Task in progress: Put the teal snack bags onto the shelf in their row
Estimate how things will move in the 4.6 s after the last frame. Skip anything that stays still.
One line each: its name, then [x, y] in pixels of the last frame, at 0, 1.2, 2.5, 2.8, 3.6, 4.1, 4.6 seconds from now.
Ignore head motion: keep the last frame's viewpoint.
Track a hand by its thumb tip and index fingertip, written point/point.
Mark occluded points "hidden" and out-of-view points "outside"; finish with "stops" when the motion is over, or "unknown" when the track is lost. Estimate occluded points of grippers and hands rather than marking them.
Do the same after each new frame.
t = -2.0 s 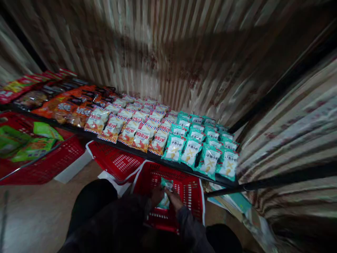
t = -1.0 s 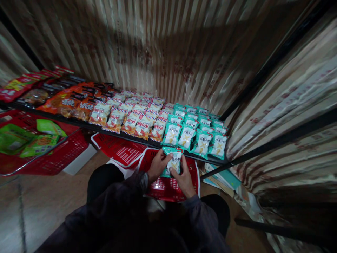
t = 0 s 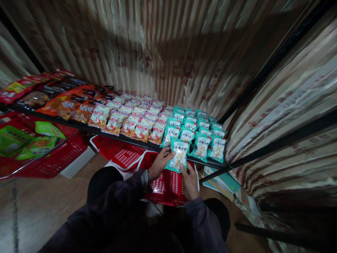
teal snack bag: [178, 155] [176, 158] [176, 153] [179, 153] [186, 150] [178, 155] [175, 155]
left hand: [176, 152]/[173, 150] [170, 164]/[169, 158] [178, 148]/[174, 145] [179, 145]/[177, 144] [178, 144]/[176, 139] [172, 142]/[172, 143] [171, 138]/[171, 141]
right hand: [180, 164]/[180, 157] [187, 144]/[186, 145] [184, 162]/[183, 159] [185, 162]/[185, 159] [194, 168]/[192, 156] [180, 175]/[172, 165] [179, 174]/[180, 163]

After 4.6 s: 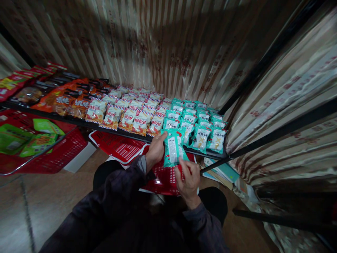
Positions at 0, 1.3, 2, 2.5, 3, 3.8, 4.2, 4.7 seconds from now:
teal snack bag: [174, 148] [178, 152] [186, 152] [185, 150] [180, 150] [194, 150] [188, 154] [184, 159]
left hand: [169, 131]/[169, 134] [181, 135]/[175, 140] [181, 137]/[178, 139] [178, 132]/[174, 137] [174, 134]/[172, 138] [185, 135]/[186, 132] [182, 139]/[180, 136] [182, 140]/[178, 141]
right hand: [178, 166]/[178, 155] [190, 160]/[189, 157] [199, 160]/[200, 161] [197, 159]/[198, 159] [182, 169]/[180, 156] [196, 163]/[201, 153] [198, 161]/[197, 154] [193, 165]/[189, 163]

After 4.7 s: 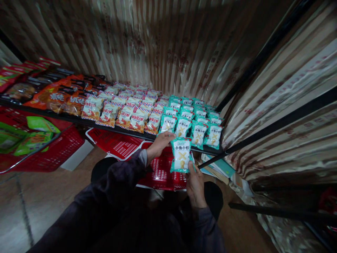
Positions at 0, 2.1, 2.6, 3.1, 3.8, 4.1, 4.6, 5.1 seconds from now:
teal snack bag: [181, 155] [199, 141] [218, 138] [217, 136] [218, 137] [218, 136] [217, 135] [217, 133]
right hand: [190, 161]/[186, 159] [204, 144]/[202, 142] [222, 142]/[220, 139] [223, 139]/[220, 138] [220, 137]/[223, 134] [220, 136]/[222, 134] [218, 135]/[223, 134] [217, 134]/[222, 131]

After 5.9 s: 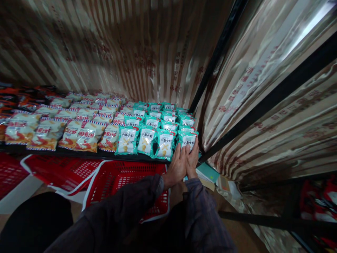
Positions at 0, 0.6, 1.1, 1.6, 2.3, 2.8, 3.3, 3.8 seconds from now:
left hand: [184, 159]/[186, 146] [184, 163]/[185, 148] [190, 166]/[186, 147] [182, 165]/[187, 147] [182, 163]/[190, 150] [181, 163]/[189, 149] [181, 163]/[190, 150] [183, 162]/[187, 145]
right hand: [188, 146]/[195, 138] [189, 150]/[195, 140] [186, 142]/[186, 133] [191, 142]/[187, 134] unknown

